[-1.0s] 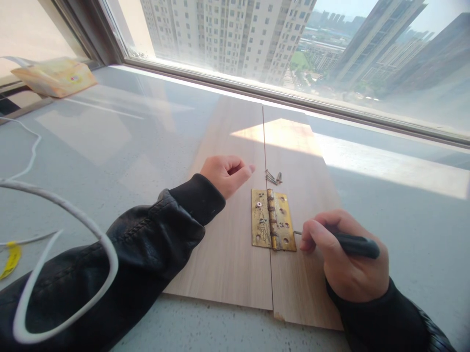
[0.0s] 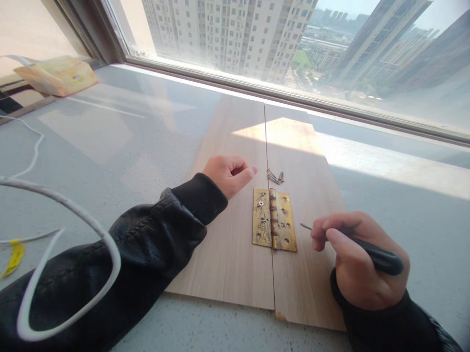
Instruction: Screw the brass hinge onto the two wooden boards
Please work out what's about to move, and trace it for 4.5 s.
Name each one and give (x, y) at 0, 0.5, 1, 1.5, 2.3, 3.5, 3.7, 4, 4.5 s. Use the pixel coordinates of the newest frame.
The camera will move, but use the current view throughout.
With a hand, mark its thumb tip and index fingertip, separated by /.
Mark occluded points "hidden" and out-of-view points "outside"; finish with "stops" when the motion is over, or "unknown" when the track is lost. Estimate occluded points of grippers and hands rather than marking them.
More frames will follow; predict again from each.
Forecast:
black-handled screwdriver: (355, 246) (344, 249) (339, 278) (320, 273) (337, 275) (332, 285) (327, 281) stops
right hand: (327, 225)/(321, 232) (314, 228)/(312, 243) (308, 254)/(309, 263) (293, 257)/(289, 261) (304, 255)/(301, 262) (305, 272)/(300, 268) (299, 270)/(294, 274) stops

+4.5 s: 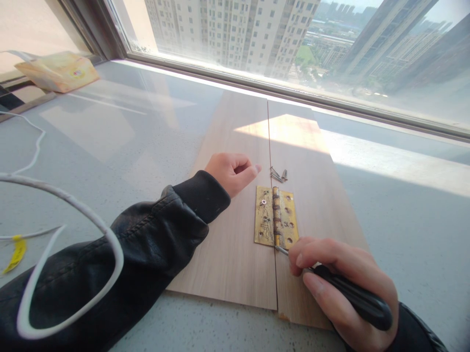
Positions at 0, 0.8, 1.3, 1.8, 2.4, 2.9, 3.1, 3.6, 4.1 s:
black-handled screwdriver: (334, 283) (353, 269) (333, 221) (312, 225) (307, 216) (304, 209) (306, 206) (305, 202) (300, 201)
left hand: (260, 168)/(247, 182) (259, 168)/(246, 183) (263, 169)/(248, 182) (263, 170)/(248, 182) (265, 172)/(248, 182) (270, 187)/(263, 189) (279, 211)/(277, 202) (295, 215)/(286, 210) (294, 224)/(287, 214)
right hand: (304, 270)/(300, 274) (323, 248)/(323, 250) (318, 192)/(303, 210) (305, 216)/(287, 219) unknown

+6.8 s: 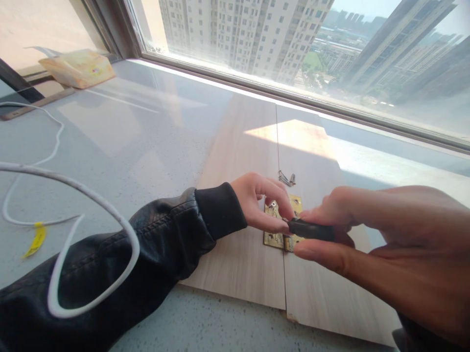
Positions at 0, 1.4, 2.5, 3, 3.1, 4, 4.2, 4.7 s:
black-handled screwdriver: (305, 229) (305, 221) (301, 217) (304, 222) (300, 219) (303, 210) (302, 211) (308, 216)
left hand: (295, 237)/(291, 223) (307, 255)/(306, 212) (306, 256)/(305, 219) (297, 259)/(318, 222) (298, 258)/(310, 217) (312, 246)/(306, 208) (313, 250)/(308, 217) (307, 250)/(320, 220)
right hand: (291, 242)/(310, 236) (299, 232)/(312, 224) (285, 227)/(325, 225) (299, 234)/(311, 225) (290, 227)/(318, 226) (291, 216)/(337, 224) (291, 207)/(344, 229) (312, 229)/(313, 219)

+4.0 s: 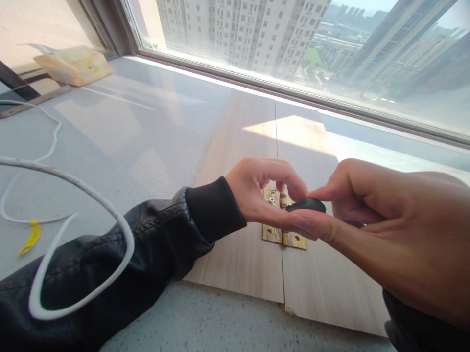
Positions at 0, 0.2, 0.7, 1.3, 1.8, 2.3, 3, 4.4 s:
black-handled screwdriver: (303, 207) (302, 208) (309, 213) (302, 207) (305, 218) (312, 223) (300, 218) (302, 223)
left hand: (312, 244)/(306, 205) (313, 248)/(308, 214) (307, 248)/(321, 217) (303, 244)/(298, 211) (299, 252)/(310, 211) (320, 253)/(326, 229) (265, 159)/(260, 168) (260, 157)/(255, 165)
right hand: (291, 213)/(339, 221) (290, 203)/(346, 226) (313, 226)/(314, 217) (294, 217)/(316, 211) (292, 233)/(325, 224) (318, 235)/(303, 222) (299, 216)/(325, 230) (301, 230)/(327, 230)

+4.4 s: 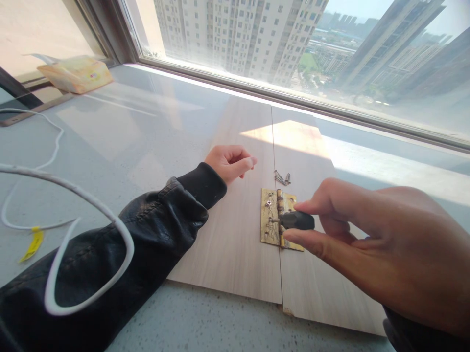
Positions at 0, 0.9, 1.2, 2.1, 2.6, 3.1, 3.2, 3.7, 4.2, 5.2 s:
black-handled screwdriver: (292, 221) (294, 219) (302, 236) (290, 217) (298, 218) (300, 216) (301, 216) (301, 216) (305, 219) (303, 204)
right hand: (291, 227)/(315, 227) (286, 223)/(281, 220) (304, 249)/(285, 241) (288, 229)/(286, 222) (301, 228)/(296, 226) (305, 223)/(289, 217) (305, 224)/(289, 216) (305, 224)/(291, 216) (308, 224)/(301, 221) (287, 206)/(295, 203)

